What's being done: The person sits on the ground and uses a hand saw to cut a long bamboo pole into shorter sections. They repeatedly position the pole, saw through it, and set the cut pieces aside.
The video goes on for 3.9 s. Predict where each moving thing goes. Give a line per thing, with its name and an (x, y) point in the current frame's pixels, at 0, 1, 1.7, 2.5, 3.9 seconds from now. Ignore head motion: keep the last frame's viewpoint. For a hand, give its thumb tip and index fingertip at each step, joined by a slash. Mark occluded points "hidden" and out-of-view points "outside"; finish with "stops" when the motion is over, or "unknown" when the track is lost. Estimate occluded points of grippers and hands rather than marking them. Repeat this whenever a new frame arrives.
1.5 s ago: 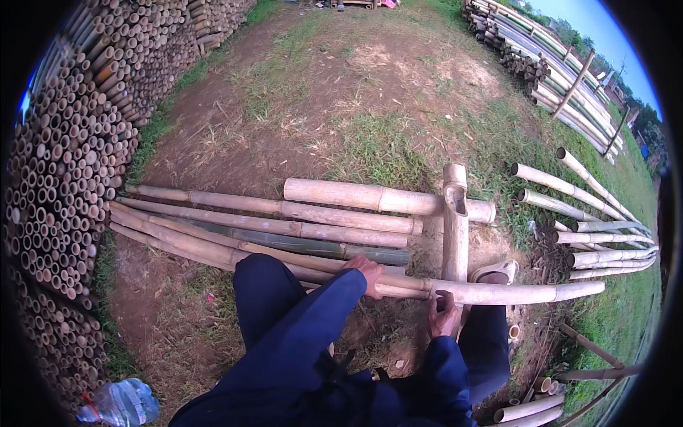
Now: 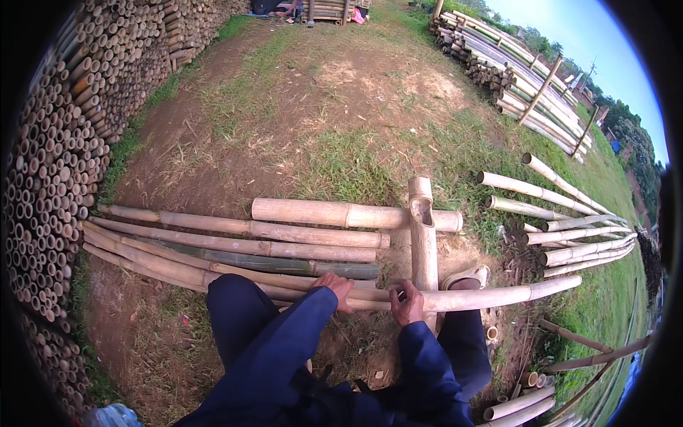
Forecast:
thin bamboo measuring stick: (240, 273) (237, 271) (249, 274) (248, 275) (261, 276)
left hand: (350, 312)/(344, 288) (350, 312)/(345, 288) (346, 311)/(341, 285) (344, 313)/(339, 287) (333, 304)/(344, 273)
right hand: (391, 289)/(396, 285) (388, 288)/(391, 283) (396, 306)/(400, 301) (396, 309)/(400, 304) (416, 403)/(424, 400)

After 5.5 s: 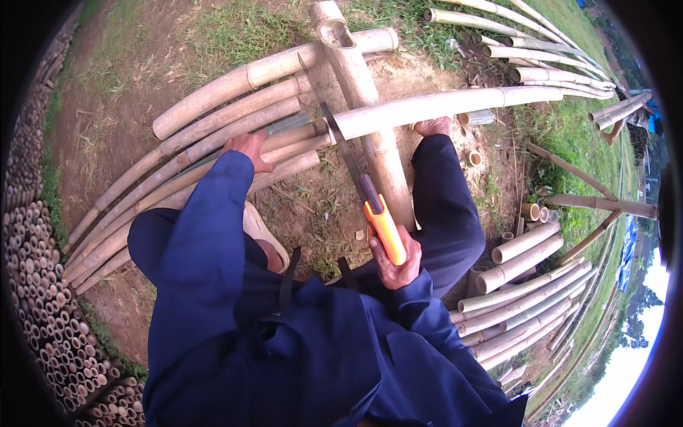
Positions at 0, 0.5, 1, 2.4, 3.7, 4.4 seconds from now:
hand saw with orange handle: (365, 184) (373, 216) (379, 224) (350, 142) (357, 168) (385, 234)
thin bamboo measuring stick: (176, 185) (179, 181) (182, 183) (195, 146) stops
left hand: (269, 169)/(262, 137) (269, 169)/(263, 137) (271, 169)/(264, 139) (290, 158)/(278, 136) stops
right hand: (370, 239)/(379, 235) (371, 266)/(375, 248) (377, 259)/(378, 248) (360, 211)/(362, 203) (367, 232)/(369, 225) (380, 274)/(383, 252)

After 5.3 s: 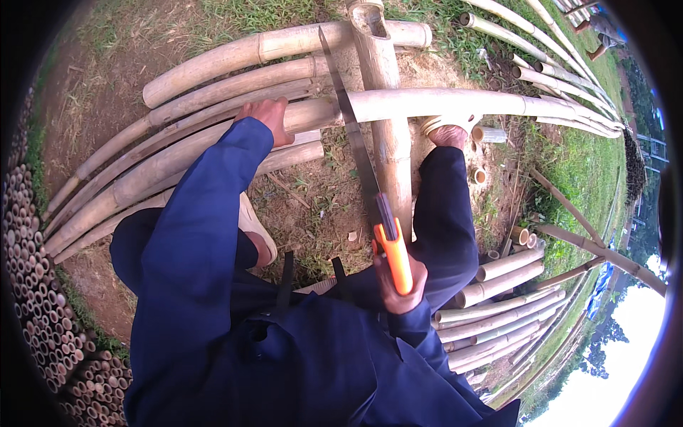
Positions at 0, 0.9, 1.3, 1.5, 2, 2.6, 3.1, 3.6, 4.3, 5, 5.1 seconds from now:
hand saw with orange handle: (381, 199) (381, 217) (383, 244) (357, 137) (358, 153) (381, 250) (386, 250) (380, 216) (378, 204) (364, 148) (359, 135)
right hand: (376, 260)/(380, 247) (377, 274)/(380, 262) (377, 288)/(381, 273) (361, 214)/(364, 210) (362, 225)/(366, 219) (377, 290)/(381, 271) (378, 287)/(382, 269) (375, 268)/(379, 256) (373, 264)/(377, 253) (365, 229)/(369, 225) (360, 218)/(364, 214)

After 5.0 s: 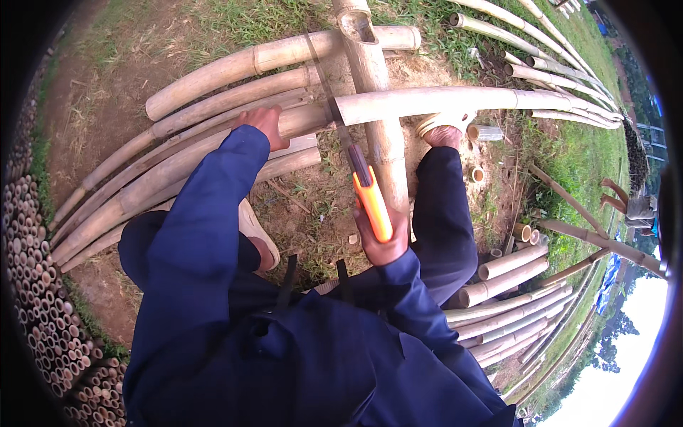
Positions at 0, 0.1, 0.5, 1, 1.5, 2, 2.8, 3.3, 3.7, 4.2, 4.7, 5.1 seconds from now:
hand saw with orange handle: (353, 149) (348, 138) (349, 134) (360, 176) (366, 197) (383, 239) (360, 179) (376, 230) (369, 204) (380, 239) stops
right hand: (359, 228)/(363, 224) (354, 217)/(358, 214) (357, 218)/(360, 213) (361, 248)/(364, 245) (366, 252)/(368, 242) (379, 283)/(383, 261) (362, 240)/(366, 233) (374, 278)/(376, 264) (369, 258)/(370, 250) (376, 284)/(378, 264) (376, 289)/(379, 271) (376, 286)/(377, 264)

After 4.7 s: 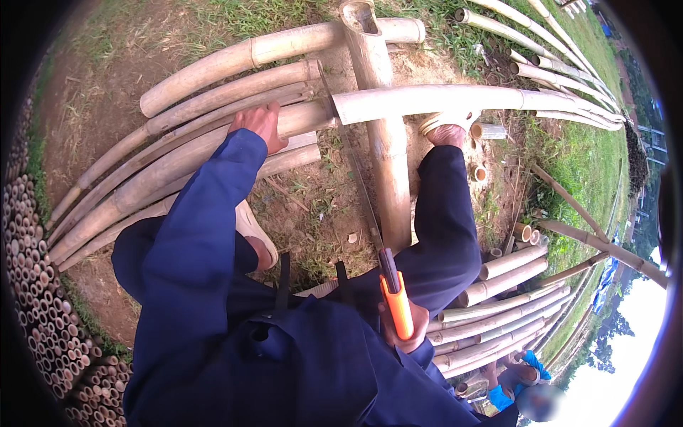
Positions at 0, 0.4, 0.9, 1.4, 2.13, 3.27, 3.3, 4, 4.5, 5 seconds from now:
hand saw with orange handle: (384, 251) (383, 246) (385, 232) (364, 165) (386, 252) (365, 176) (371, 195) (364, 155) (357, 131) (349, 128)
right hand: (377, 292)/(381, 274) (377, 289)/(380, 266) (376, 278)/(380, 259) (366, 238)/(368, 232) (378, 292)/(382, 273) (367, 242)/(370, 238) (372, 259)/(375, 251) (367, 229)/(369, 223) (361, 206)/(366, 209) (357, 211)/(363, 211)

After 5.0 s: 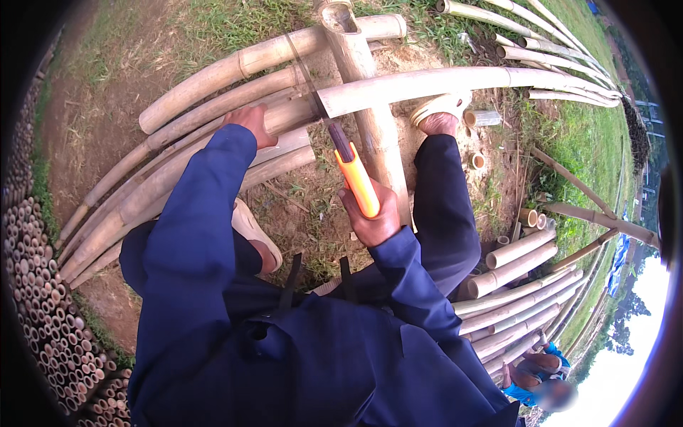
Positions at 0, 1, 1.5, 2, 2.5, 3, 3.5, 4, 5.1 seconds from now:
left hand: (272, 139)/(260, 114) (272, 142)/(260, 118) (277, 140)/(263, 114) (276, 139)/(263, 114) (277, 140)/(264, 114) (275, 143)/(265, 115) (274, 140)/(263, 116) (269, 137)/(259, 107) (282, 94)/(269, 79)
right hand: (350, 207)/(356, 207) (338, 188)/(343, 188) (333, 186)/(339, 174) (336, 189)/(343, 184) (354, 204)/(357, 199) (348, 200)/(354, 200) (351, 204)/(357, 203) (351, 211)/(357, 210) (345, 187)/(348, 187)

